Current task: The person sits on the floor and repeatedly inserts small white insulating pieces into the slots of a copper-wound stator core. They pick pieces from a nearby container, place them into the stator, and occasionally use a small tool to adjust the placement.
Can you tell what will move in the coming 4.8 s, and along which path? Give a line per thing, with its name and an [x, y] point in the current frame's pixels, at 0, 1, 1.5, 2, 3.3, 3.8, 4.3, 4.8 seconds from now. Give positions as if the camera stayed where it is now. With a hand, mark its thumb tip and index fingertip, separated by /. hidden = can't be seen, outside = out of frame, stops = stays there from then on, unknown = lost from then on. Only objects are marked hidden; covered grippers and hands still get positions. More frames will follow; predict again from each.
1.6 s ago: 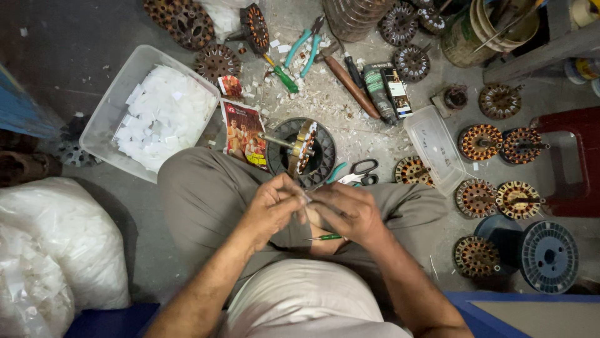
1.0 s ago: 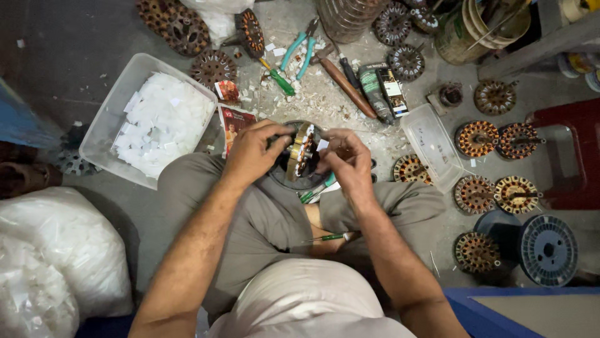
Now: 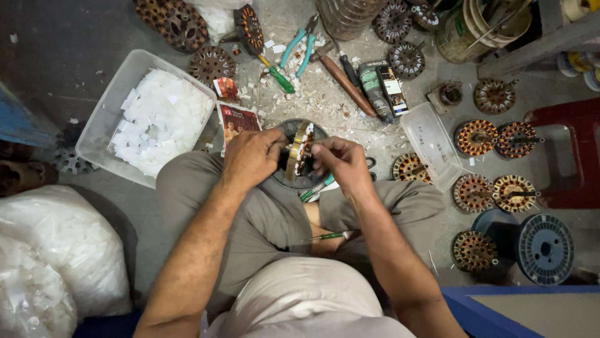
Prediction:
small white insulating piece: hidden [303, 200] [301, 191] hidden [302, 161] hidden hidden hidden
left hand: [278, 143]/[283, 138] [298, 205]/[296, 201] [297, 189]/[294, 185] [297, 175]/[286, 164] [300, 176]/[289, 163] [299, 176]/[286, 161] [293, 173]/[280, 161] [295, 170]/[284, 154]
right hand: [314, 148]/[312, 149] [311, 202]/[309, 195] [309, 199]/[309, 186] [306, 171]/[303, 160] [310, 166]/[308, 161] [306, 164]/[305, 159] [302, 162]/[300, 156] [308, 151]/[309, 143]

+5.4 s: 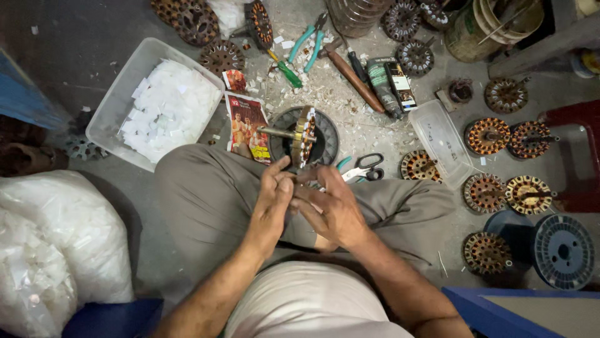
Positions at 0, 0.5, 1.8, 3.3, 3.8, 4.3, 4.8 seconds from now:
small green screwdriver: [320, 214] [308, 202] hidden [335, 228] stops
small white insulating piece: hidden hidden [308, 202] [311, 143] hidden hidden hidden
left hand: [285, 181]/[286, 160] [289, 186]/[302, 170] [301, 203]/[297, 198] [306, 162]/[297, 139] [306, 164]/[296, 140] [304, 160]/[294, 140] [299, 163]/[290, 144]
right hand: [297, 207]/[294, 189] [306, 215]/[305, 190] [316, 213]/[310, 193] [321, 151]/[320, 144] [316, 147]/[311, 140] [314, 146]/[309, 139] [309, 156]/[307, 144]

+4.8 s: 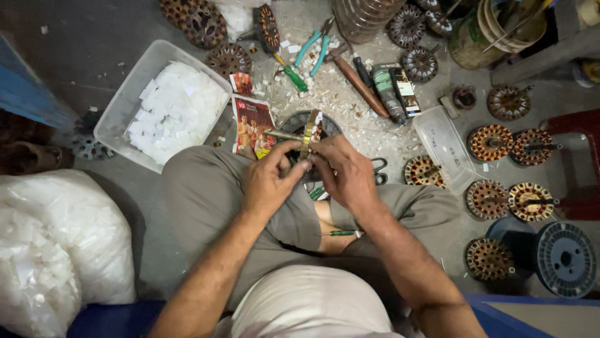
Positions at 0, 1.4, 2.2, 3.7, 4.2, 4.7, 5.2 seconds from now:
small white insulating piece: hidden [310, 205] [326, 215] [314, 167] [313, 146] hidden hidden
left hand: [305, 166]/[295, 147] [312, 210]/[307, 185] [320, 212]/[327, 204] [308, 168]/[296, 158] [309, 154]/[302, 142] [312, 162]/[307, 140] [303, 149]/[306, 138]
right hand: [315, 160]/[314, 148] [319, 220]/[320, 209] [329, 225]/[337, 219] [321, 174]/[322, 162] [319, 152]/[318, 141] [320, 151]/[323, 142] [323, 154]/[324, 147]

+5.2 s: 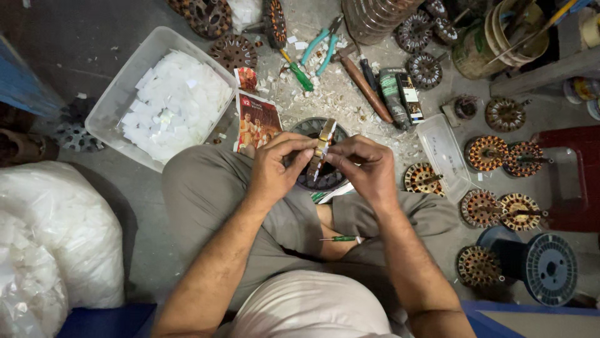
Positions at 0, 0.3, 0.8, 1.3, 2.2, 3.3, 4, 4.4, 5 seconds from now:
small white insulating piece: hidden hidden hidden hidden hidden hidden [318, 213] [315, 215] [315, 164]
left hand: [311, 152]/[314, 142] [311, 153]/[313, 143] [298, 155]/[309, 147] [213, 116]/[216, 104] [176, 110]/[174, 101] [212, 123]/[206, 110] [315, 218]/[314, 214] [312, 213]/[310, 213] [316, 173]/[298, 159]
right hand: [330, 159]/[331, 152] [326, 158]/[328, 153] [326, 158]/[327, 152] [339, 179]/[341, 168] [340, 207]/[338, 197] [333, 210]/[333, 198] [324, 219]/[326, 211] [325, 228]/[324, 208] [322, 171]/[323, 161]

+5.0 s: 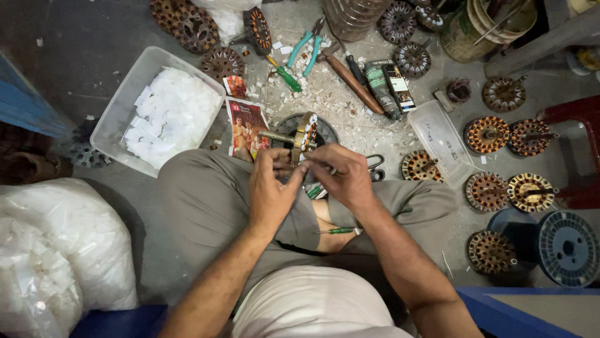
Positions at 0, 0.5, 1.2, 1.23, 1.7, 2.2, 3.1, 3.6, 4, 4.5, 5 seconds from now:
copper-wound stator with shaft and white inserts: [305, 139] [305, 138] [305, 140] [305, 140] [305, 138] [305, 138] [301, 141] [303, 148] [305, 153] [488, 203] [468, 209]
left hand: [305, 167]/[286, 155] [304, 170]/[290, 157] [306, 170]/[294, 150] [305, 169]/[294, 150] [303, 168]/[293, 150] [301, 167]/[293, 155] [287, 174]/[281, 161] [294, 179]/[285, 169] [318, 197]/[322, 185] [316, 195]/[322, 186] [313, 196]/[323, 185]
right hand: [311, 165]/[310, 154] [308, 165]/[306, 153] [317, 161]/[316, 153] [317, 161]/[315, 153] [314, 160]/[312, 157] [312, 160]/[310, 154] [298, 183]/[294, 164] [256, 147]/[258, 140] [298, 140]/[296, 119] [503, 204]/[511, 204] [487, 200]/[494, 210]

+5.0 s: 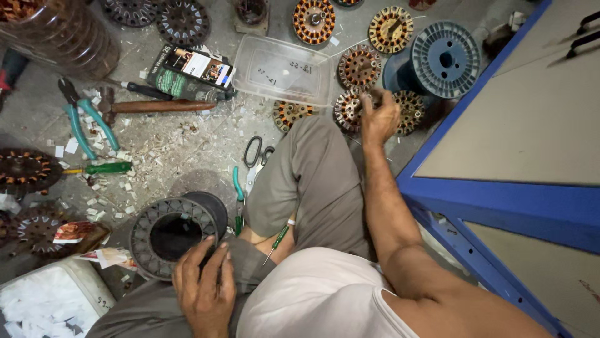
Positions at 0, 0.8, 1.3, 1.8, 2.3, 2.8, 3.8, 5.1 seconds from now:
dark copper-wound stator with shaft: [406, 112] [394, 116] [383, 99] [234, 222] [200, 227] [176, 229] stops
left hand: [226, 255]/[222, 245] [204, 274]/[199, 269] [207, 275]/[202, 272] [213, 278]/[195, 272] [186, 272]/[169, 272] [167, 251]/[155, 251] [109, 304]/[99, 305] [204, 264]/[200, 258]
right hand: [362, 84]/[375, 84] [414, 92]/[426, 94] [405, 82]/[411, 77] [203, 191]/[192, 184] [133, 211]/[137, 203] [215, 201]/[203, 170] [234, 200]/[221, 186] [219, 248]/[211, 240]

